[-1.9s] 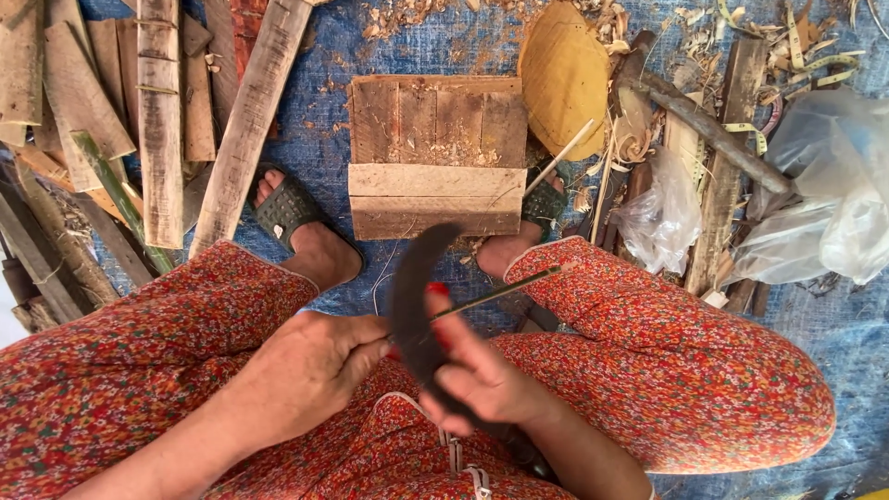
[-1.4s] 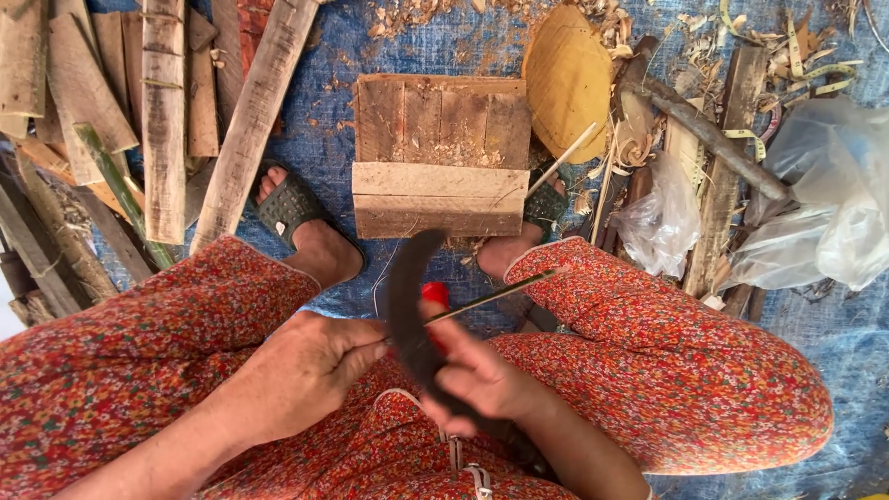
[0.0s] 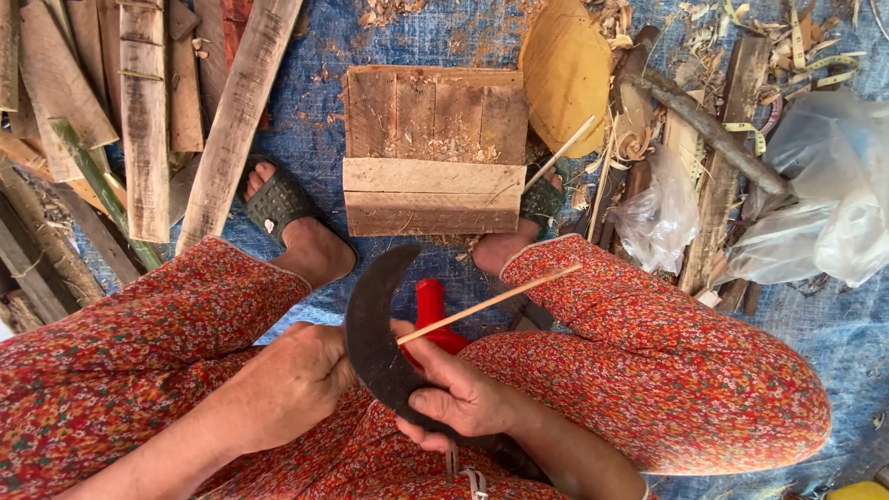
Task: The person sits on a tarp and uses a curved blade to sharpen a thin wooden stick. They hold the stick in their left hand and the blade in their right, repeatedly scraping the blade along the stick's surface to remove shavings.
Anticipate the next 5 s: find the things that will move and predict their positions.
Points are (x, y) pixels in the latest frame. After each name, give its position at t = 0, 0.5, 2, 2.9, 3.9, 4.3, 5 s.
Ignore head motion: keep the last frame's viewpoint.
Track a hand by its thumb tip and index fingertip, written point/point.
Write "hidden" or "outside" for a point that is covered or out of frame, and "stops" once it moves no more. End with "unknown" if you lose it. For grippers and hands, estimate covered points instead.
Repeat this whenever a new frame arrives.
curved black sickle blade: (382, 369) (437, 337) (488, 342) (532, 326) (452, 339) (511, 323) (407, 361)
thin bamboo stick: (444, 322) (405, 330) (405, 327) (385, 341) (407, 318) (394, 317) (436, 322)
left hand: (378, 357)/(362, 386) (366, 353)/(373, 362) (350, 361)/(375, 358) (300, 363)/(322, 369) (360, 347)/(384, 338) (317, 357)/(344, 343) (367, 357)/(393, 357)
right hand: (418, 396)/(382, 326) (464, 362)/(443, 301) (477, 360)/(452, 322) (520, 307)/(507, 249) (456, 353)/(436, 297) (513, 312)/(505, 271) (431, 384)/(401, 322)

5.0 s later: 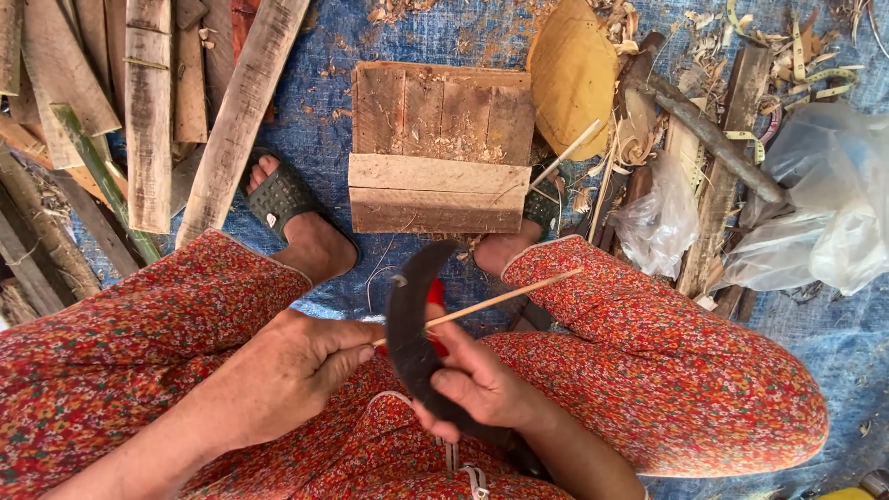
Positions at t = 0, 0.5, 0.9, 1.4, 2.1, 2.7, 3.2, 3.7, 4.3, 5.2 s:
curved black sickle blade: (413, 358) (480, 348) (533, 315) (389, 369) (388, 372) (497, 330) (497, 309) (575, 291) (462, 298) (455, 324)
thin bamboo stick: (444, 319) (411, 311) (406, 312) (437, 318) (441, 330) (403, 278) (349, 296) (429, 291) (424, 281) (408, 279)
left hand: (375, 353)/(401, 353) (355, 349)/(386, 337) (341, 350)/(371, 347) (376, 357)/(375, 381) (371, 363)/(358, 399) (345, 316)/(372, 324) (434, 300)/(451, 291) (340, 318)/(383, 262) (395, 297)/(397, 325) (378, 303)/(405, 287)
right hand: (437, 381)/(407, 319) (482, 358)/(466, 316) (536, 309)/(533, 263) (417, 384)/(391, 330) (420, 388)/(405, 313) (514, 337)/(502, 264) (506, 318)/(471, 279) (579, 279)/(562, 262) (478, 310)/(454, 280) (466, 326)/(458, 255)

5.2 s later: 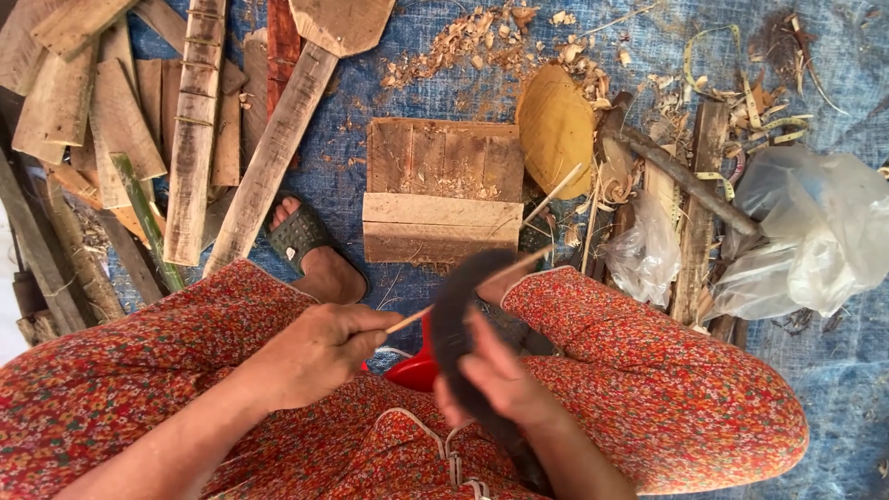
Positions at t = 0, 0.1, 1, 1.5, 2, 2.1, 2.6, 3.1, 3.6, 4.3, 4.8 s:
curved black sickle blade: (454, 361) (403, 370) (438, 360) (566, 321) (393, 385) (425, 369) (436, 368) (546, 341) (389, 386) (485, 365) (445, 376)
thin bamboo stick: (410, 319) (442, 323) (398, 329) (396, 323) (432, 334) (439, 333) (408, 335) (400, 338) (433, 338) (411, 349) (409, 331)
left hand: (383, 341)/(407, 327) (393, 348)/(408, 363) (379, 344)/(399, 341) (331, 358)/(357, 337) (382, 367)/(400, 383) (378, 371)/(406, 371) (371, 362)/(402, 350) (336, 370)/(371, 354) (368, 369)/(390, 380) (359, 381)/(397, 363) (353, 361)/(367, 352)
right hand: (464, 362)/(456, 297) (430, 382)/(415, 316) (449, 366)/(429, 341) (566, 311)/(561, 272) (412, 400)/(388, 349) (444, 380)/(423, 355) (446, 379)/(431, 326) (549, 327)/(543, 284) (408, 406)/(392, 334) (488, 376)/(469, 345) (456, 389)/(439, 335)

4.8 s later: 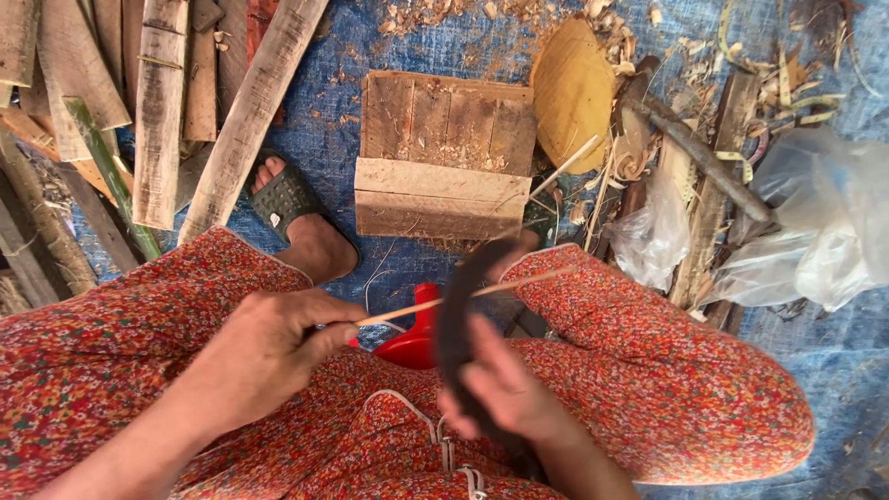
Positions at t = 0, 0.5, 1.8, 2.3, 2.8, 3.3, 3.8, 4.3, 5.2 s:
curved black sickle blade: (454, 354) (497, 333) (477, 344) (491, 336) (478, 328) (426, 344) (552, 335) (555, 324) (470, 343)
thin bamboo stick: (420, 307) (416, 324) (504, 313) (456, 314) (429, 302) (457, 301) (359, 182) (461, 276) (492, 299)
left hand: (359, 337)/(374, 327) (353, 348)/(364, 355) (465, 329)/(463, 346) (437, 325)/(457, 329) (400, 320)/(410, 321) (386, 319)/(402, 324) (360, 261)/(372, 254) (344, 263)/(384, 255) (422, 335)/(447, 338)
right hand: (465, 369)/(449, 311) (506, 338)/(489, 306) (485, 373)/(473, 298) (507, 364)/(492, 295) (487, 344)/(484, 280) (447, 371)/(446, 297) (557, 345)/(535, 298) (556, 328)/(548, 279) (474, 360)/(470, 282)

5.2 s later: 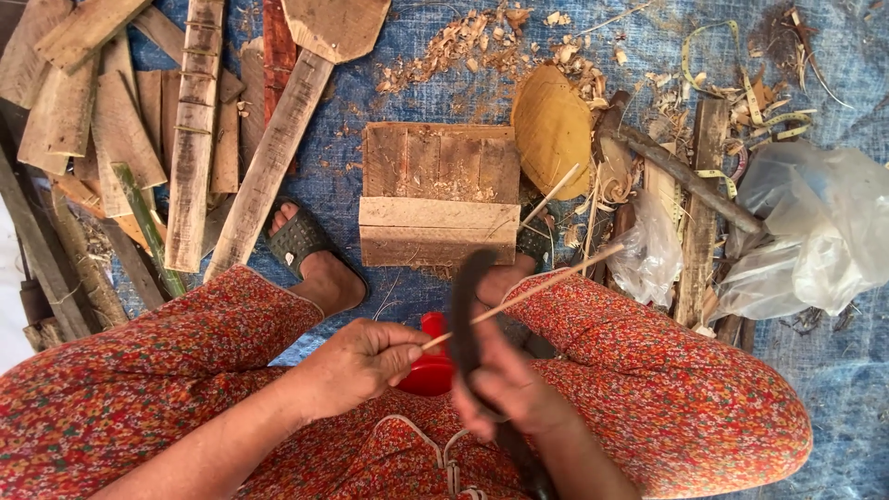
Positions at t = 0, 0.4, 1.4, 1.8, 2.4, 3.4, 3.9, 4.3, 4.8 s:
curved black sickle blade: (465, 358) (475, 356) (478, 367) (525, 365) (451, 367) (440, 376) (417, 388) (540, 347) (383, 404)
thin bamboo stick: (483, 317) (437, 331) (427, 353) (406, 336) (414, 346) (409, 355) (436, 347) (402, 352) (426, 348)
left hand: (421, 353)/(445, 356) (382, 364)/(416, 368) (365, 382)/(401, 381) (338, 380)/(368, 383) (368, 377)/(402, 368) (372, 377)/(408, 367) (372, 378)/(389, 396) (339, 386)/(377, 370) (375, 376)/(392, 405)
right hand: (469, 374)/(463, 303) (479, 365)/(463, 307) (482, 380)/(465, 339) (526, 376)/(506, 325) (454, 385)/(435, 341) (448, 394)/(427, 350) (438, 414)/(426, 339) (537, 339)/(531, 285) (404, 423)/(399, 344)

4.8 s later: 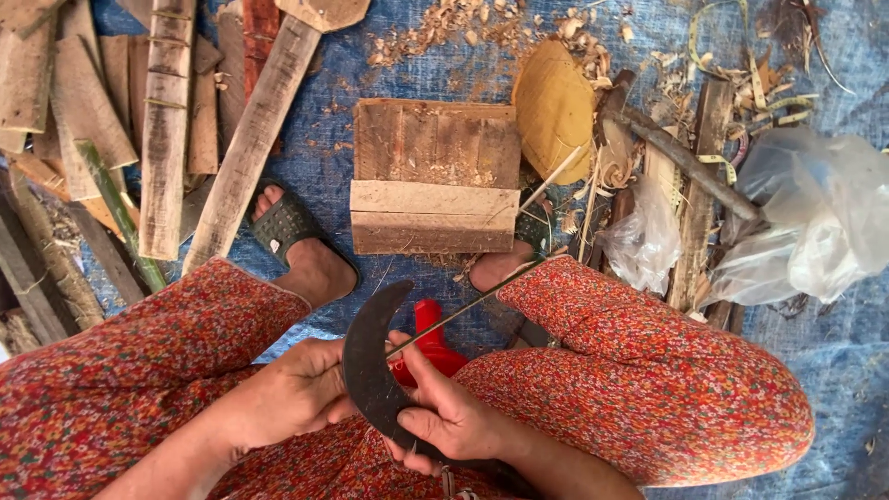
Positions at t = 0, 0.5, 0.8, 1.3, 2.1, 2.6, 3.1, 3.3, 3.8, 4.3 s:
curved black sickle blade: (375, 393) (398, 380) (433, 358) (440, 350) (444, 356) (442, 368) (434, 365) (382, 383) (393, 377) (556, 323)
thin bamboo stick: (420, 336) (432, 334) (403, 347) (398, 341) (387, 357) (376, 353) (377, 345) (407, 348) (413, 338) (372, 351)
left hand: (367, 365)/(385, 394) (369, 376)/(387, 388) (352, 383)/(391, 365) (338, 381)/(376, 362) (368, 376)/(410, 356) (359, 367)/(401, 349) (365, 366)/(408, 351) (370, 366)/(357, 407) (372, 368)/(393, 382) (342, 374)/(379, 376)
right hand: (398, 413)/(391, 331) (425, 405)/(424, 329) (448, 378)/(430, 337) (454, 369)/(431, 322) (449, 381)/(443, 303) (458, 391)/(434, 327) (450, 387)/(438, 303) (413, 408)/(392, 330) (424, 407)/(398, 328) (551, 326)/(542, 278)

